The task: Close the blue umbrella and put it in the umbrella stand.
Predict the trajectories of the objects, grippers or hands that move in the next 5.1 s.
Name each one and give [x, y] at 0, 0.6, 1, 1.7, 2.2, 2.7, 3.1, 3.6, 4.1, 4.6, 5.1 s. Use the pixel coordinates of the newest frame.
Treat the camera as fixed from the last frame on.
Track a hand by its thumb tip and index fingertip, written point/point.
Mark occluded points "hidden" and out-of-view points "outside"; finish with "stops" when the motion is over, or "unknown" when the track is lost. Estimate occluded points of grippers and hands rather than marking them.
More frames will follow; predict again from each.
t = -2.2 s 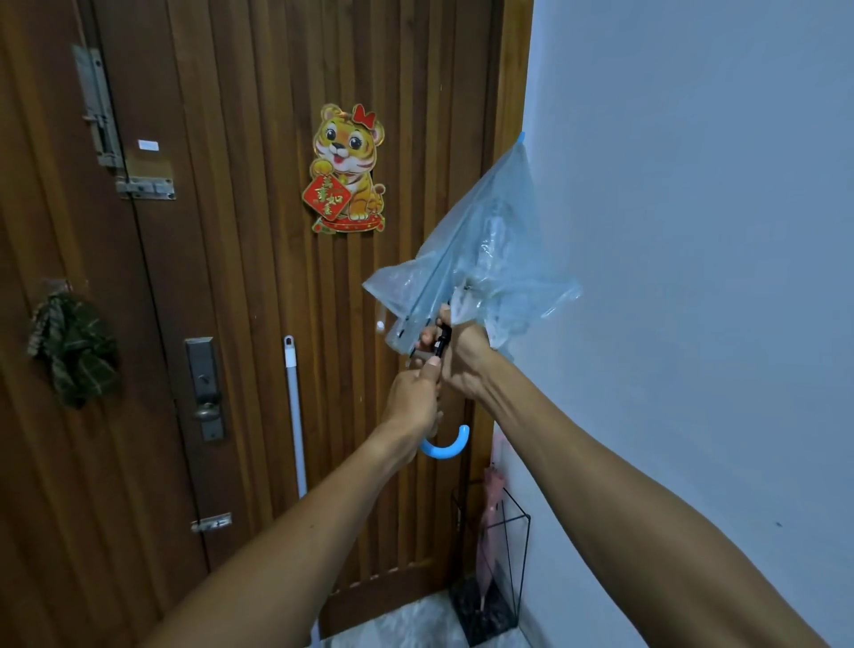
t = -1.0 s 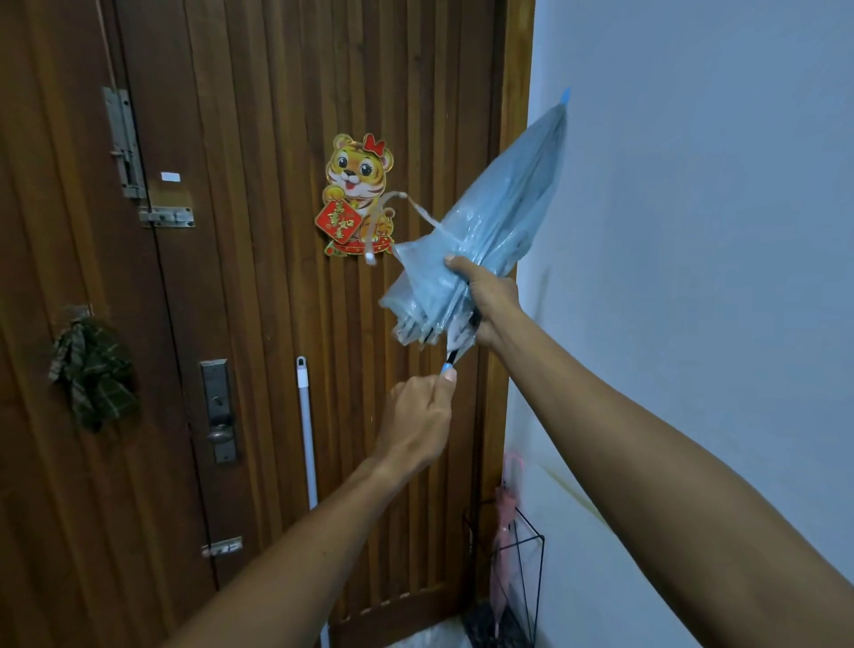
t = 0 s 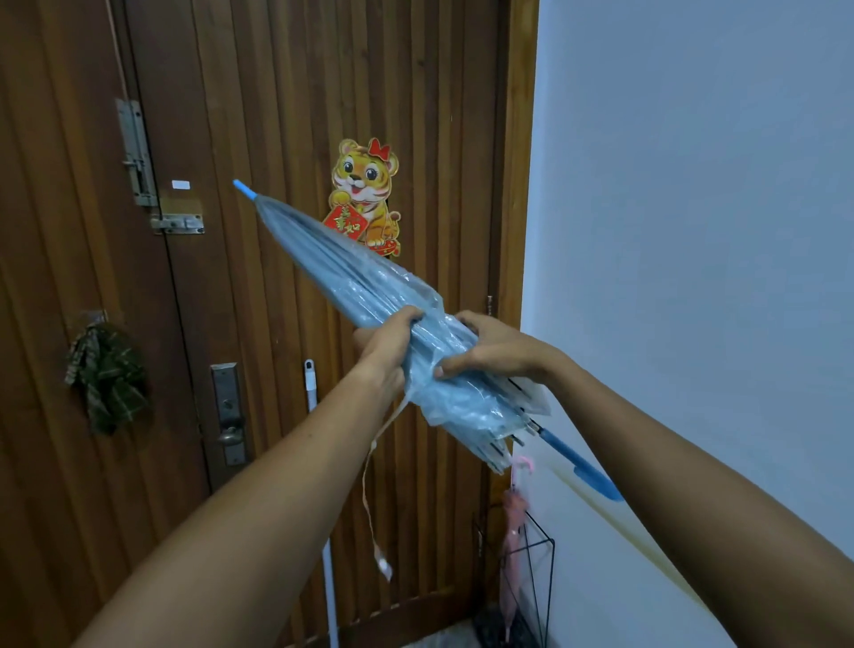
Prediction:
blue translucent umbrella: [394, 310] [390, 323] [426, 366] [389, 357] [356, 420] [362, 433] [376, 425] [389, 421] [389, 438] [378, 426] [401, 416]
left hand: [428, 315]/[406, 322] [421, 324]/[402, 334] [429, 388]/[386, 371] [393, 377]/[387, 371] [378, 376]/[361, 363] [385, 377]/[359, 366] [402, 382]/[389, 374] [427, 394]/[434, 393] [420, 407]/[412, 394] [393, 396]/[403, 385] [415, 385]/[422, 380]
right hand: [435, 371]/[436, 337] [420, 405]/[421, 355] [473, 401]/[460, 380] [402, 340]/[428, 295] [403, 349]/[408, 355] [413, 364]/[422, 363] [420, 362]/[426, 362] [422, 356]/[411, 343] [391, 361]/[408, 360] [407, 352]/[412, 360] [410, 353]/[410, 343]

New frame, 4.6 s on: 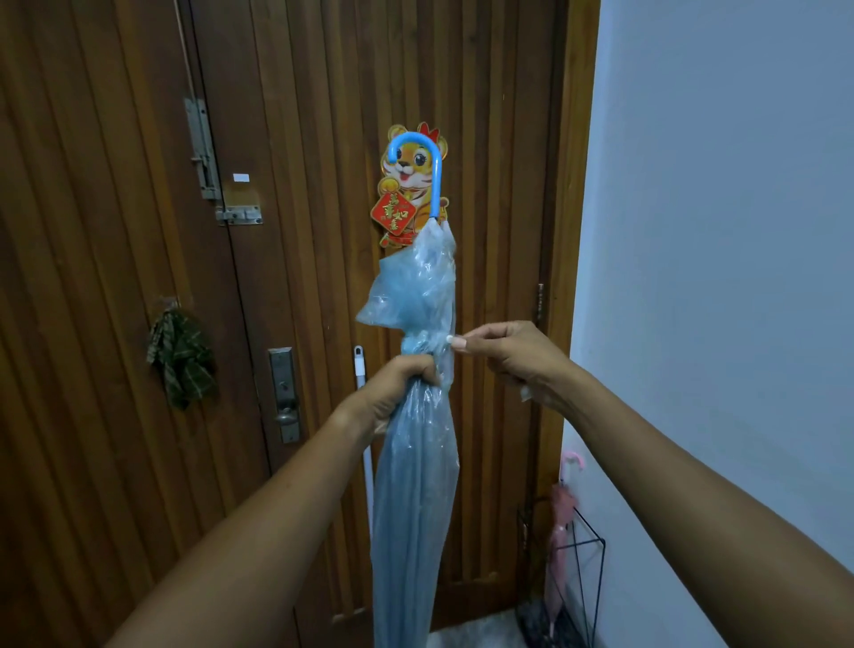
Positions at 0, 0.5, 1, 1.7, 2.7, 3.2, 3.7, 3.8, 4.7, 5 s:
blue translucent umbrella: [424, 414] [448, 405] [417, 413] [431, 401] [431, 401] [464, 383] [434, 399] [434, 397] [454, 400] [449, 402]
left hand: [440, 385]/[449, 374] [462, 375]/[469, 369] [444, 380]/[440, 367] [455, 379]/[470, 380] [458, 386]/[456, 371] [506, 400]/[460, 359] [462, 363]/[436, 331] [467, 363]/[451, 336] [461, 357]/[453, 341] [456, 364]/[451, 338]
right hand: [454, 340]/[459, 349] [458, 341]/[457, 331] [441, 335]/[470, 351] [457, 327]/[458, 351] [473, 335]/[472, 337] [454, 340]/[465, 342] [456, 322]/[455, 326] [457, 321]/[453, 325] [460, 329]/[462, 330] [465, 334]/[461, 336]

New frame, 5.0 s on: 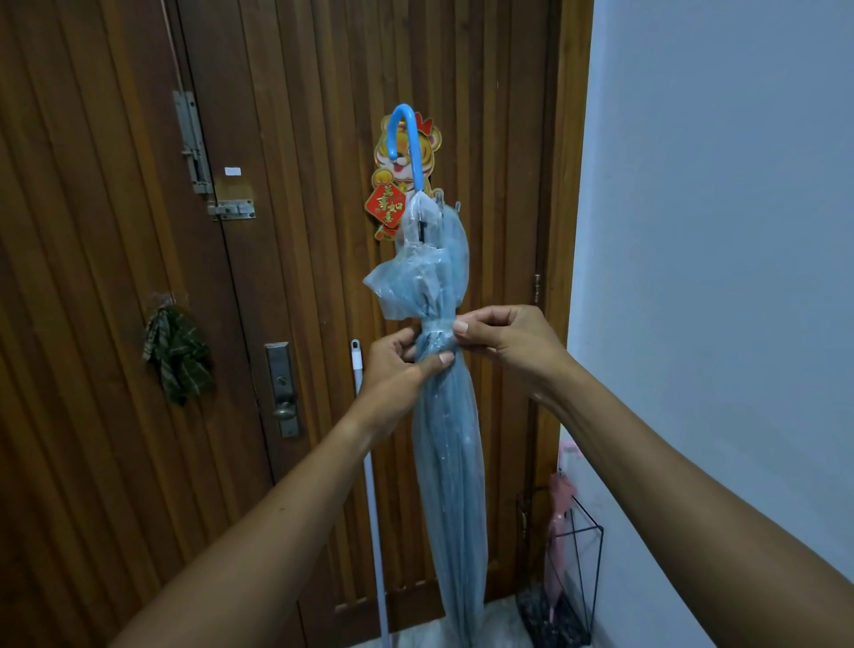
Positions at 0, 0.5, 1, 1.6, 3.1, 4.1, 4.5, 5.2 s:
blue translucent umbrella: [444, 394] [441, 395] [452, 393] [473, 396] [476, 399] [547, 392] [582, 387] [548, 471]
left hand: [451, 355]/[445, 330] [451, 353]/[452, 328] [460, 354]/[463, 331] [483, 356]/[487, 338] [490, 362]/[500, 338] [542, 336]/[549, 347] [589, 349]/[584, 349] [553, 441]/[545, 446]
right hand: [459, 326]/[455, 327] [463, 327]/[455, 320] [470, 329]/[467, 326] [491, 329]/[491, 329] [501, 330]/[505, 328] [555, 356]/[560, 329] [598, 370]/[596, 346] [552, 459]/[556, 456]

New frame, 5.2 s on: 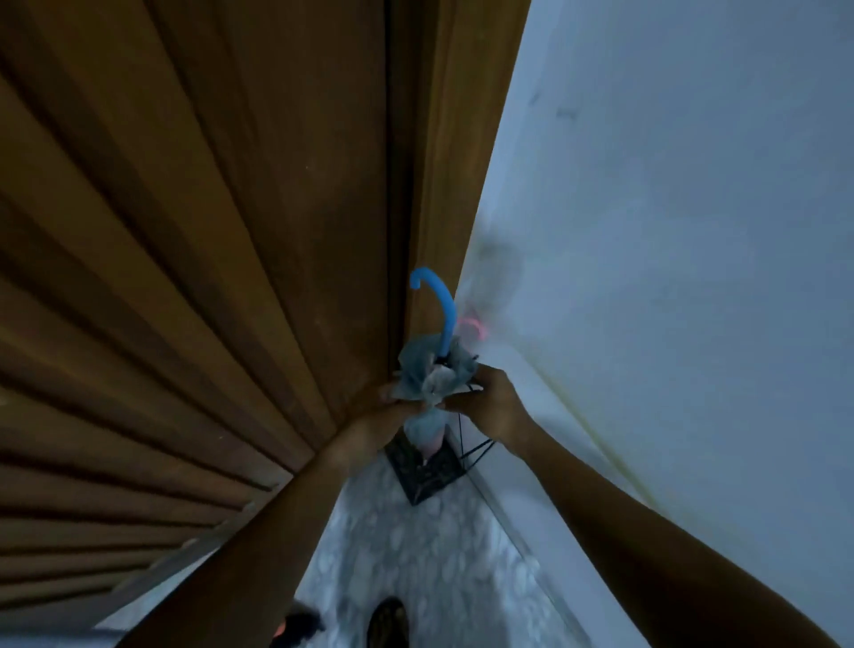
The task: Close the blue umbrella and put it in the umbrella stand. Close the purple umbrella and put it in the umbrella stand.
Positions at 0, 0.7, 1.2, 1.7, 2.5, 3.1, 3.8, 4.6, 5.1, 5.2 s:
blue translucent umbrella: [431, 398] [416, 441] [410, 415] stops
left hand: [447, 396]/[428, 388] [403, 428]/[403, 413] [371, 479]/[365, 458] outside unknown
right hand: [442, 409]/[449, 390] [420, 424]/[431, 406] [421, 459]/[432, 435] outside unknown

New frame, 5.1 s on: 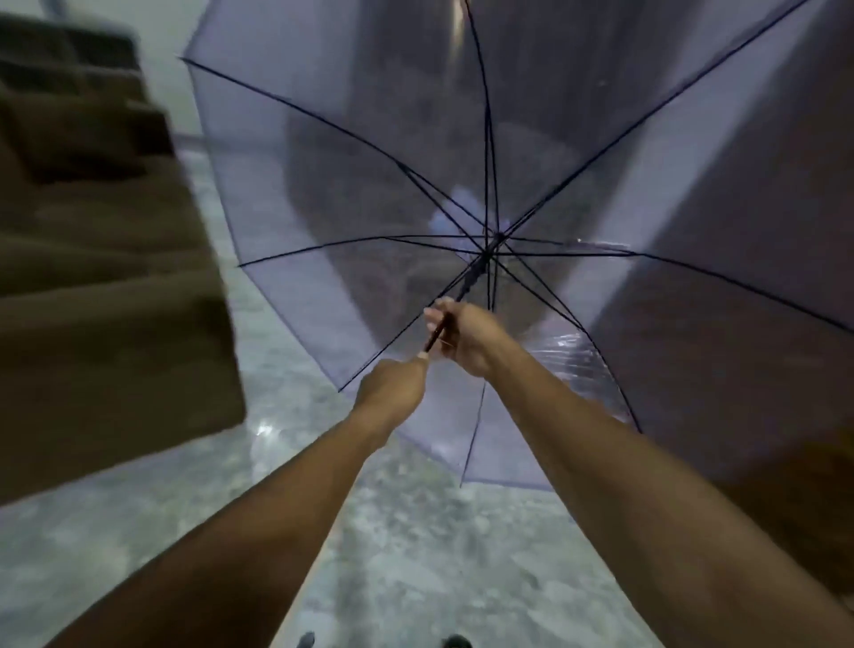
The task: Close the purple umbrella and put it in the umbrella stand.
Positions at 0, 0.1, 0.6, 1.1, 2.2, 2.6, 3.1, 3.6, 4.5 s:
purple translucent umbrella: [480, 265] [583, 250] outside hidden hidden hidden hidden hidden hidden
left hand: [423, 351]/[414, 382] [505, 340]/[493, 377] outside unknown
right hand: [441, 309]/[435, 308] [524, 290]/[518, 290] outside unknown

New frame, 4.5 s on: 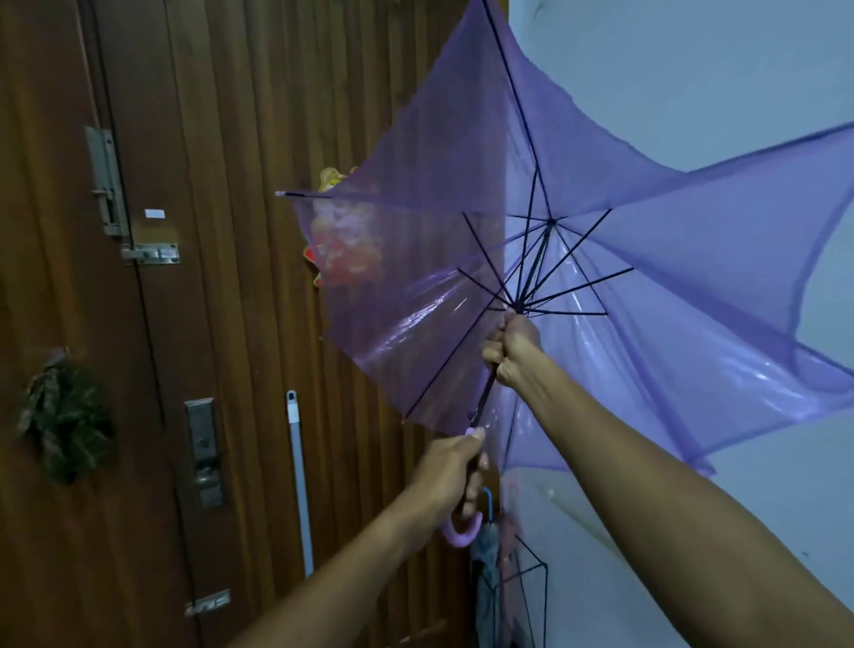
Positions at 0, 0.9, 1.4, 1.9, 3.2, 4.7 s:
purple translucent umbrella: [531, 274] [502, 324] [504, 330] [507, 345] [477, 327] [448, 400]
left hand: [478, 429]/[481, 467] [465, 401]/[476, 426] [469, 403]/[479, 422] [462, 411]/[465, 435] [499, 432]/[489, 436] [449, 424]/[440, 369]
right hand: [503, 326]/[506, 328] [469, 362]/[463, 380] [476, 369]/[466, 386] [469, 375]/[447, 401] [487, 359]/[489, 344] [479, 377]/[461, 353]

